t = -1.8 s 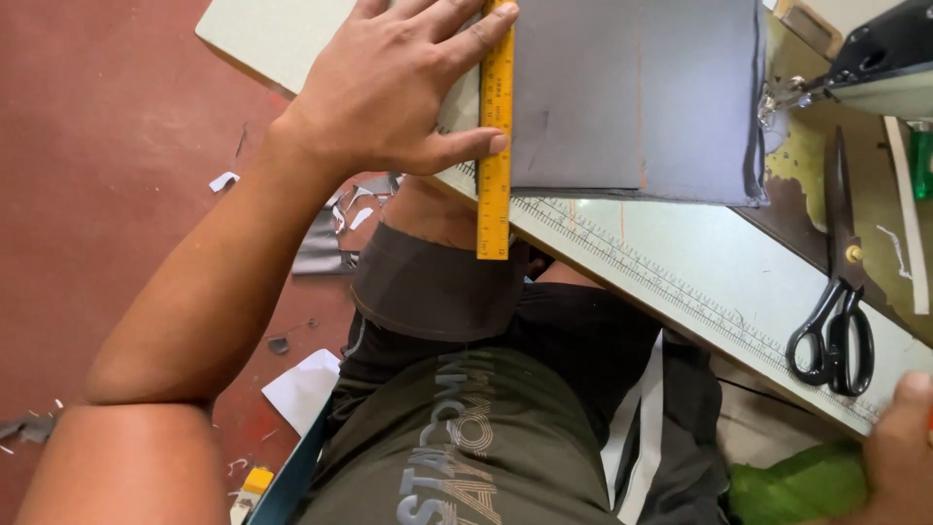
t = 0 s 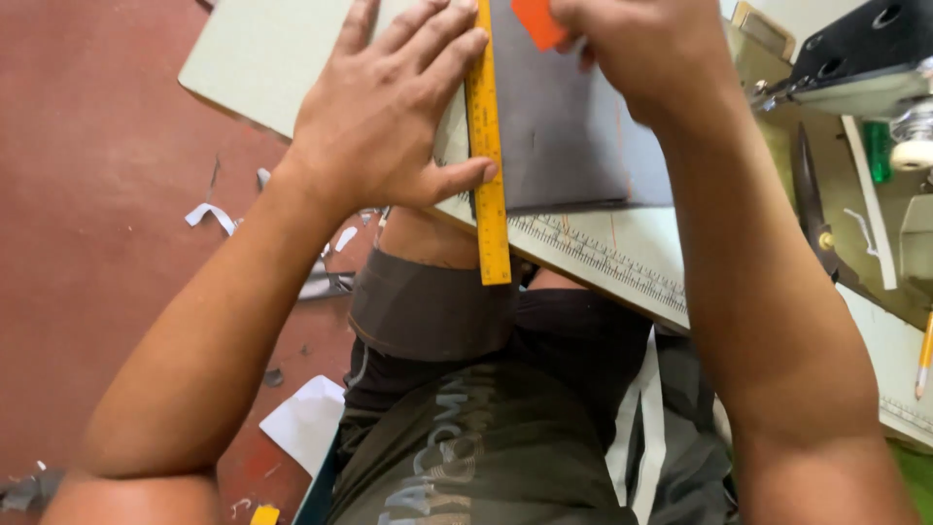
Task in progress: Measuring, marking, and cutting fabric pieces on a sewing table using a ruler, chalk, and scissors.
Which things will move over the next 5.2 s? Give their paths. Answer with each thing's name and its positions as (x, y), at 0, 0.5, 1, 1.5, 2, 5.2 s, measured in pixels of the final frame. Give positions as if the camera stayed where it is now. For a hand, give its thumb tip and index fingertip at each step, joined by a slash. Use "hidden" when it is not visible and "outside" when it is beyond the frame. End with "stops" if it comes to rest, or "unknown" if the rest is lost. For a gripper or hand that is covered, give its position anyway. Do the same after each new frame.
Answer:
yellow ruler: (485, 124) (486, 110) (485, 111) (513, 119) outside outside
orange tailor's chalk: (538, 20) (555, 98) (574, 181) (595, 270) (584, 263) hidden
left hand: (502, 168)/(482, 30) (503, 155)/(480, 16) (499, 159)/(481, 24) (532, 196)/(521, 58) outside outside

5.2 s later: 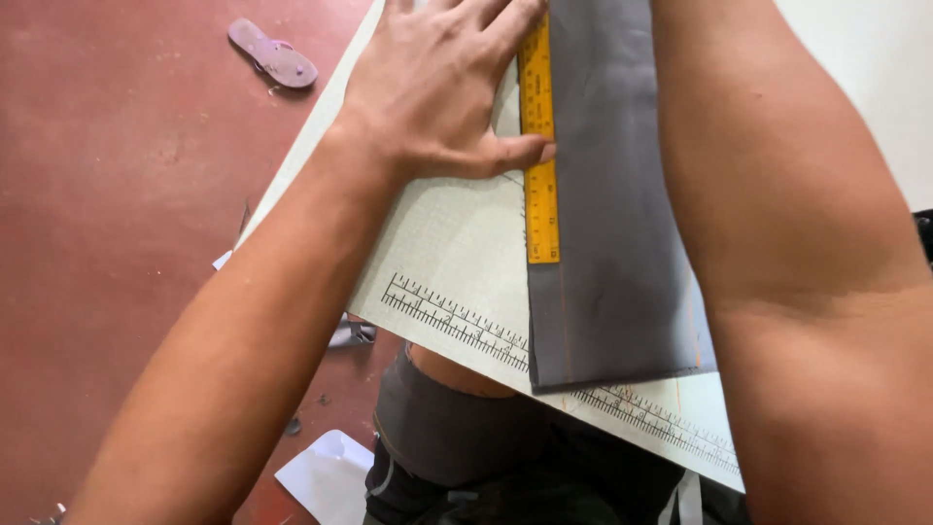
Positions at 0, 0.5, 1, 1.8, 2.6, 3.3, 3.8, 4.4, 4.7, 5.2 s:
yellow ruler: (538, 109) (417, 67) (515, 283) (449, 354) (437, 355) (425, 352) (433, 354) (409, 243) (411, 243) (428, 244)
orange tailor's chalk: hidden (748, 339) outside outside (704, 372) (688, 371) (692, 428) outside outside (773, 389)
gray fabric piece: (634, 160) (634, 160) (634, 160) (634, 160) (634, 160) (634, 160) (634, 160) (656, 274) (675, 317) (682, 349)
left hand: (564, 151)/(530, 12) outside/(392, 6) (500, 313)/(504, 318) (485, 337)/(504, 339) (499, 328)/(510, 335) (491, 326)/(504, 336) (498, 338)/(502, 341) (457, 228)/(468, 208) (468, 226)/(473, 206) (487, 226)/(491, 220)

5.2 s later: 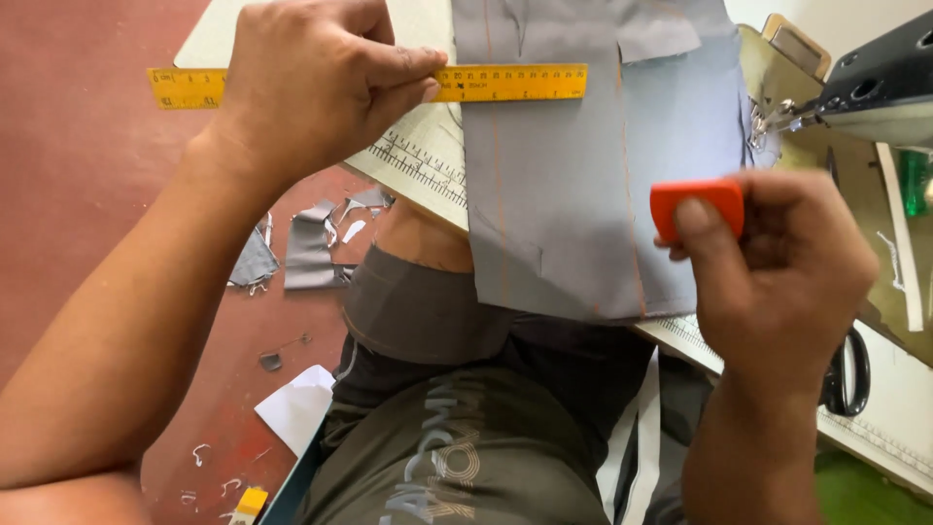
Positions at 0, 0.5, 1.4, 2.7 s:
yellow ruler: (372, 85) (372, 82) (362, 79) outside
orange tailor's chalk: (697, 210) (626, 103) (614, 93) (591, 322)
gray fabric piece: (605, 131) (605, 131) (605, 131) (621, 160)
left hand: (432, 70)/(437, 64) (434, 68)/(438, 67) (437, 63)/(420, 73) outside
right hand: (688, 196)/(718, 194) (618, 95)/(632, 93) (607, 91)/(616, 89) (588, 327)/(586, 307)

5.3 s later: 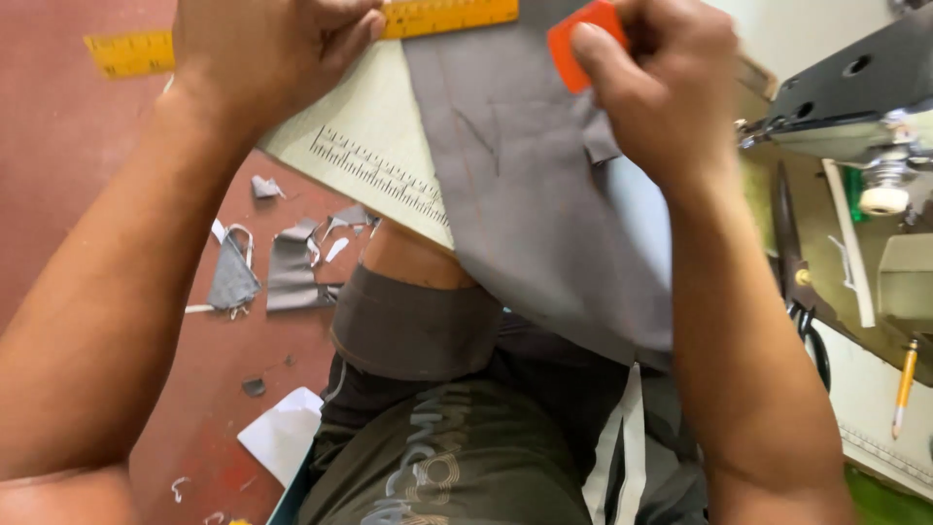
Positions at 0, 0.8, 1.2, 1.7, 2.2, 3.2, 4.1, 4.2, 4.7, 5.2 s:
yellow ruler: (309, 28) (323, 30) outside outside (482, 25) (490, 52) (535, 116) (536, 122) (540, 179) (538, 178)
orange tailor's chalk: (588, 44) (547, 22) (532, 0) (682, 167) (687, 491) (574, 441) (609, 438) (600, 435) (573, 374) (579, 366)
gray fabric piece: (561, 160) (561, 160) (561, 160) (561, 160) (548, 131) (565, 105) (682, 152) stops
left hand: (371, 14)/(361, 10) (373, 4)/(357, 29) outside outside outside (498, 58)/(480, 51) (526, 145)/(558, 63) (527, 165)/(553, 89) (539, 201)/(540, 125) (538, 160)/(541, 83)
right hand: (591, 37)/(635, 76) (542, 11)/(550, 26) (535, 8)/(545, 22) (651, 158)/(701, 217) (685, 478)/(674, 473) (573, 438)/(567, 440) (626, 456)/(595, 430) (593, 434)/(582, 427) (538, 341)/(521, 344) (543, 345)/(530, 353)

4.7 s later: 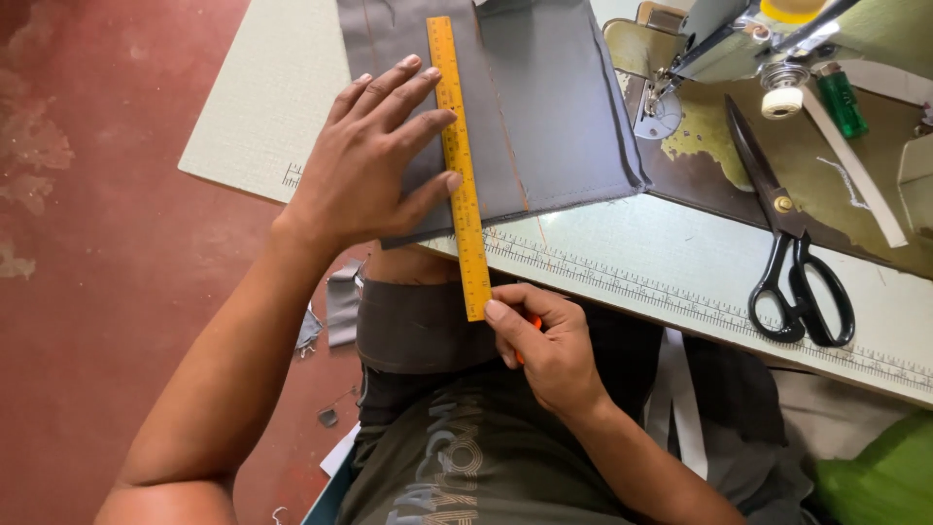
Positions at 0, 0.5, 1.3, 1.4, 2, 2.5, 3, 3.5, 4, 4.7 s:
yellow ruler: (458, 160) (459, 160) (464, 174) (462, 174) (466, 178) (469, 181) (469, 176) (459, 212) (449, 217) (405, 54)
orange tailor's chalk: (531, 331) (538, 324) (541, 336) (540, 336) (539, 194) (552, 251) (565, 308) (578, 366) (473, 408) (422, 268)
gray fabric piece: (493, 88) (493, 88) (493, 88) (493, 88) (493, 88) (493, 88) (493, 88) (465, 132) (484, 121) (485, 129)
left hand: (462, 179)/(453, 116) (457, 145)/(448, 81) (468, 167)/(450, 84) (468, 170)/(449, 87) (470, 172)/(444, 85) (477, 170)/(446, 85) (479, 174)/(450, 90) (465, 223)/(443, 133) (461, 224)/(446, 125) (434, 75)/(423, 1)
right hand: (491, 305)/(479, 312) (499, 308)/(489, 319) (505, 310)/(498, 325) (503, 312)/(497, 324) (527, 184)/(522, 185) unknown

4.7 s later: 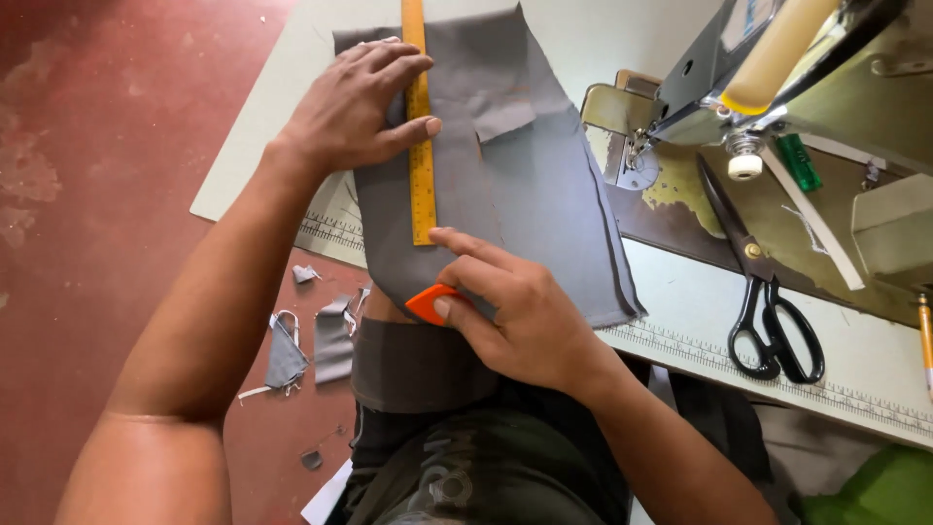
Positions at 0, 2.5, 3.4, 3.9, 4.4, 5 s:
yellow ruler: (418, 109) hidden hidden (455, 131) (444, 122) (485, 295)
orange tailor's chalk: (433, 303) (487, 205) (471, 186) (484, 257) (498, 338) (516, 438)
right hand: (443, 303)/(450, 302) (499, 208)/(501, 208) (484, 184)/(481, 186) unknown

